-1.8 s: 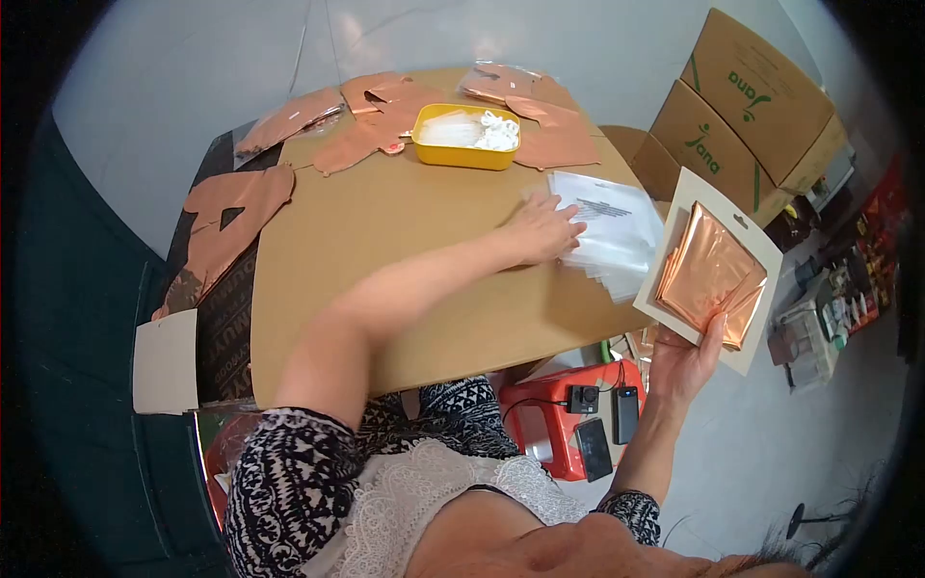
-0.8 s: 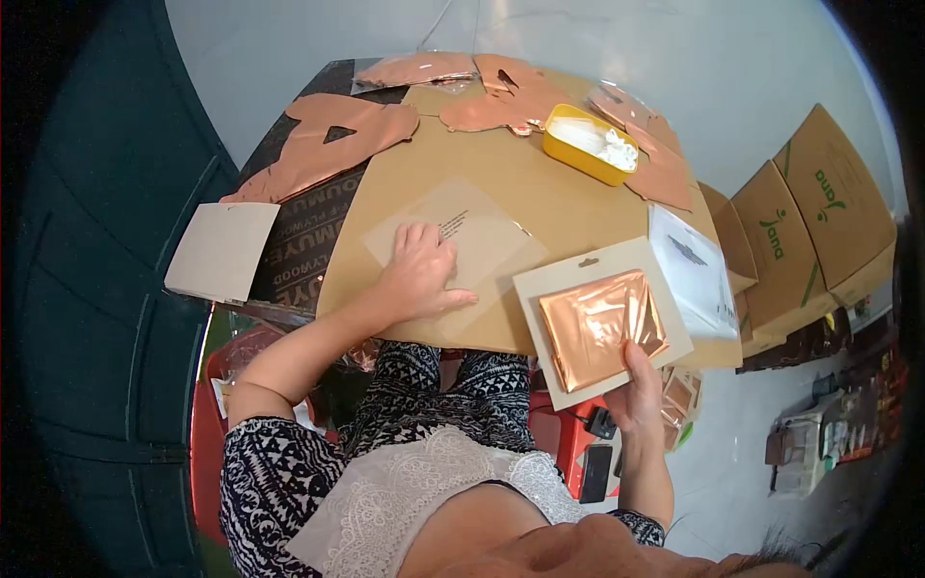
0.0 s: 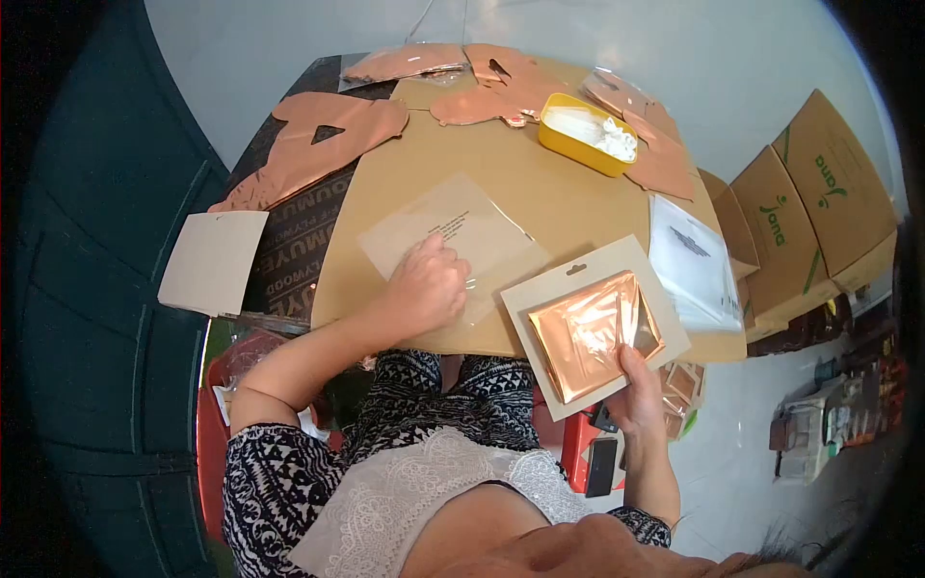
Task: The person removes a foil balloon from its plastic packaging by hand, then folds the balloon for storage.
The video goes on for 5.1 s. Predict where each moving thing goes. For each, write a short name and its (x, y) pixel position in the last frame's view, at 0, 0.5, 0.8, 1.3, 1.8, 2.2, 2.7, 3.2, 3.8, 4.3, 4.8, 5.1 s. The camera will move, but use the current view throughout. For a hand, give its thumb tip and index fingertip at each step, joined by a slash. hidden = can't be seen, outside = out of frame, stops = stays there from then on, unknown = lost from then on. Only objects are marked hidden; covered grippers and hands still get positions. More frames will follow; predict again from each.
folded copper foil balloon on backing card: (596, 332) (561, 356) (553, 356) (537, 359) (527, 356) (527, 360) (511, 362) (523, 357) (513, 353) (488, 366) (499, 352) (495, 345)
clear plastic bag with printed warning: (458, 246) (457, 257) (458, 258) (460, 267) (468, 269) (466, 285) (455, 280) (481, 279) (482, 273) (450, 277) (491, 264) (497, 255)
left hand: (460, 288)/(450, 283) (470, 291)/(461, 288) (472, 296)/(463, 293) (480, 309)/(470, 306) (482, 314)/(473, 310) (470, 336)/(463, 331) (494, 313)/(484, 304) (495, 330)/(490, 319) (455, 346)/(453, 335) (499, 313)/(496, 304) (483, 312)/(472, 289) (398, 299)/(411, 285)
right hand: (627, 347)/(601, 334) (594, 357)/(574, 352) (589, 352)/(567, 352) (574, 359)/(552, 359) (560, 356)/(541, 355) (557, 362)/(537, 357) (540, 367)/(517, 368) (547, 359)/(526, 356) (537, 367)/(516, 352) (507, 374)/(495, 395) (521, 369)/(499, 379) (520, 367)/(499, 355)

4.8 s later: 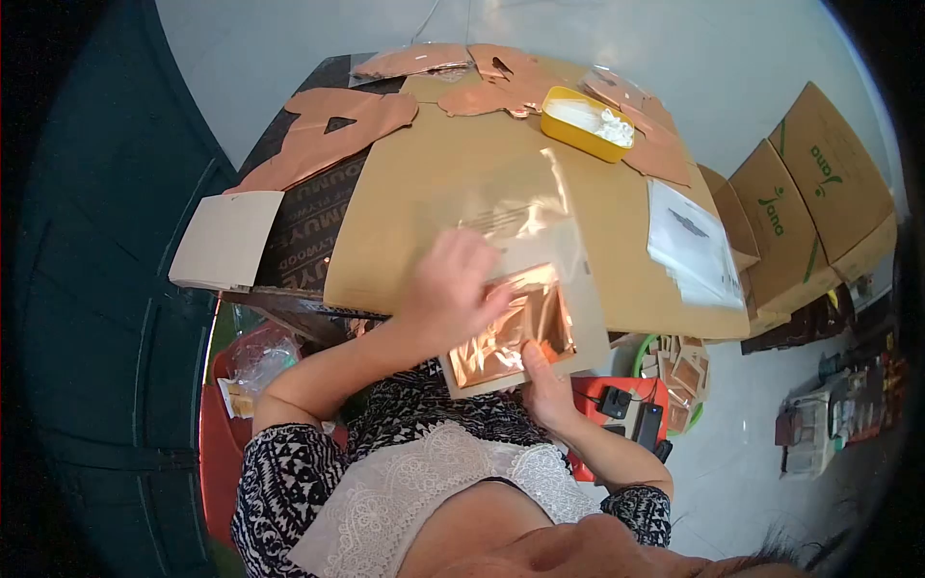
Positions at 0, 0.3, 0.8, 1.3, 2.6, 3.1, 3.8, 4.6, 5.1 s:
folded copper foil balloon on backing card: (510, 327) (507, 318) (476, 324) (482, 378) (489, 401) (486, 386) (495, 277) (506, 278) (510, 274)
clear plastic bag with printed warning: (503, 231) (506, 227) (468, 235) (493, 298) (507, 352) (492, 356) (494, 263) (496, 258) (500, 253)
left hand: (496, 278)/(485, 254) (409, 268)/(421, 257) (417, 286)/(429, 274) (438, 338)/(450, 328) (448, 393)/(463, 389) (438, 407)/(445, 408) (431, 307)/(421, 293) (499, 330)/(506, 282) (505, 317)/(508, 275)
right hand: (533, 341)/(511, 354) (533, 338)/(511, 328) (540, 352)/(533, 350) (551, 382)/(542, 383) (547, 388)/(537, 375) (534, 398)/(529, 391) (527, 341)/(506, 341) (544, 331)/(521, 332) (551, 320)/(518, 325)

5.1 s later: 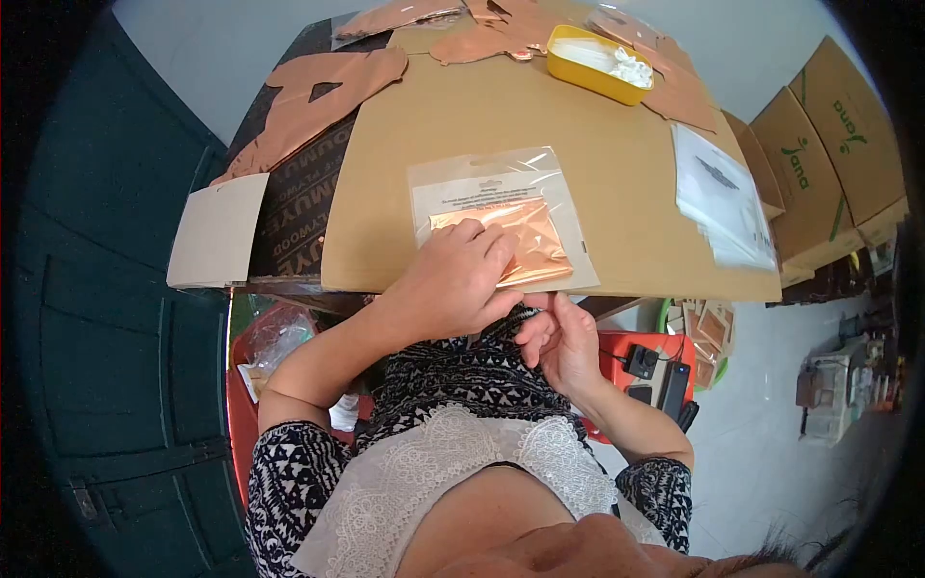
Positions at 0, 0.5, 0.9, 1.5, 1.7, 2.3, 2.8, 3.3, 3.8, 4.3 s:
folded copper foil balloon on backing card: (513, 240) (514, 238) (517, 238) (518, 239) (519, 240) (517, 245) (512, 243) (509, 241) (509, 237) (540, 227)
clear plastic bag with printed warning: (499, 217) (500, 216) (501, 217) (503, 217) (504, 218) (503, 224) (501, 228) (499, 224) (499, 229) (527, 223)
left hand: (509, 295)/(510, 244) (510, 295)/(508, 258) (510, 301)/(514, 253) (506, 297)/(510, 250) (507, 298)/(507, 257) (503, 310)/(515, 250) (514, 312)/(516, 249) (511, 303)/(516, 243) (511, 299)/(514, 234) (451, 168)/(442, 147)
right hand: (565, 292)/(526, 299) (564, 289)/(524, 297) (583, 293)/(547, 300) (592, 297)/(554, 302) (600, 289)/(554, 297) (576, 291)/(550, 300) (529, 299)/(515, 304) (527, 298)/(512, 314) (527, 301)/(516, 324) (596, 238)/(599, 249)

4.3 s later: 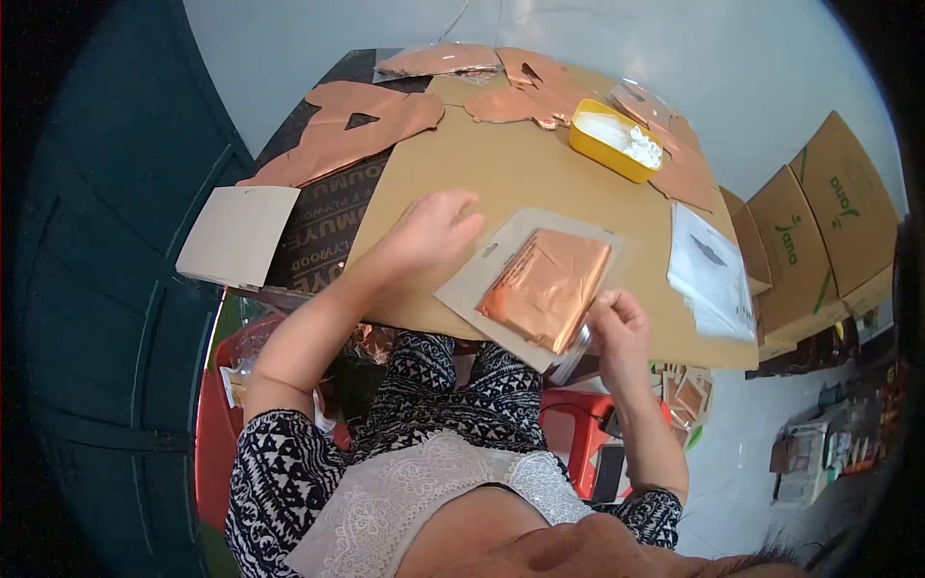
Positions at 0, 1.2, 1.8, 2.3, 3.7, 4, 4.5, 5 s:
folded copper foil balloon on backing card: (545, 286) (542, 211) (530, 218) (527, 212) (540, 186) (555, 173) (552, 169) (520, 188)
clear plastic bag with printed warning: (535, 282) (521, 203) (511, 206) (509, 199) (520, 169) (538, 156) (537, 151) (512, 180)
left hand: (475, 223)/(469, 201) (465, 152)/(462, 170) (450, 145)/(454, 157) (449, 136)/(447, 148) (458, 151)/(450, 159) (464, 155)/(452, 171) (458, 161)/(447, 173) (434, 148)/(431, 146)
right hand: (593, 302)/(594, 311) (590, 192)/(579, 184) (571, 206)/(560, 206) (567, 201)/(559, 197) (580, 185)/(573, 183) (595, 178)/(589, 174) (593, 174)/(589, 169) (572, 198)/(562, 203)

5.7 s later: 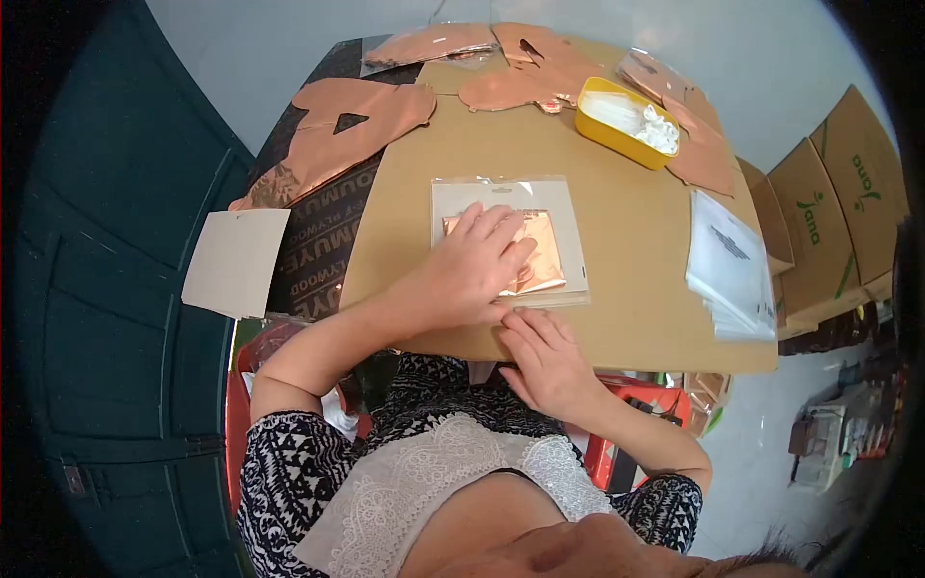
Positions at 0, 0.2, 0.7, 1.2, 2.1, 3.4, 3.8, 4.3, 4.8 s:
thin translucent plastic straw: hidden hidden hidden hidden hidden hidden (631, 275) (567, 338) (569, 331)
left hand: (505, 297)/(525, 244) (505, 299)/(531, 244) (506, 292)/(536, 237) (504, 273)/(515, 208) (429, 256)/(453, 219) (454, 306)/(458, 262) (509, 250)/(529, 217) (525, 294)/(557, 268) (520, 295)/(555, 268)
right hand: (512, 369)/(506, 332) (511, 371)/(506, 334) (516, 365)/(510, 325) (513, 366)/(512, 316) (638, 189)/(640, 192) (638, 137)/(643, 141) (645, 292)/(648, 287) (596, 355)/(602, 353) (594, 358)/(600, 356)

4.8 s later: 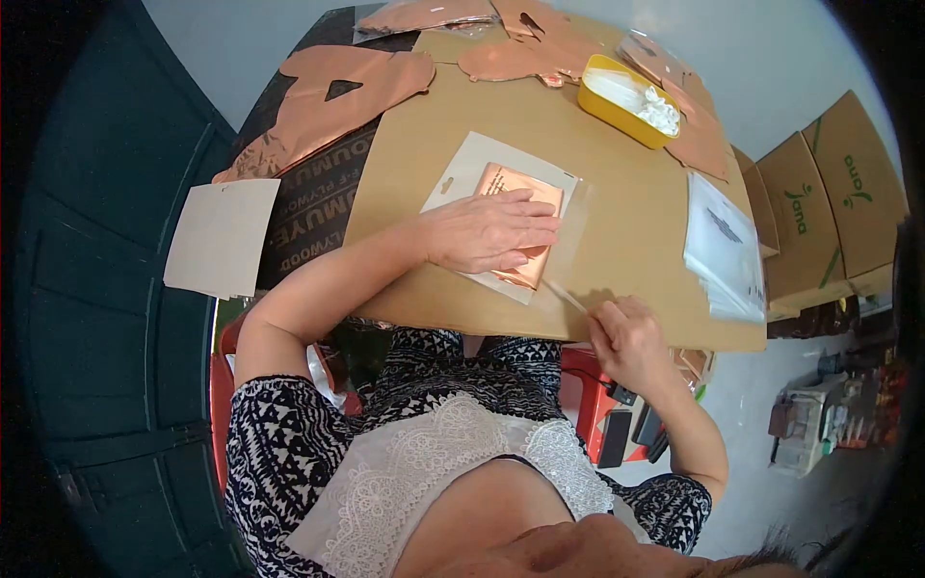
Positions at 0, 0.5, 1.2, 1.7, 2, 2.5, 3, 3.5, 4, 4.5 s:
thin translucent plastic straw: (571, 301) (558, 301) (546, 305) (535, 299) (532, 297) (530, 299) (529, 298) (531, 302) (532, 305) (541, 311)
right hand: (595, 329)/(602, 326) (580, 327)/(585, 319) (559, 314)/(573, 313) (549, 310)/(554, 306) (548, 310)/(553, 310) (539, 310)/(550, 317) (538, 310)/(552, 323) (538, 320)/(548, 330) (541, 320)/(553, 330) (552, 331)/(565, 347)

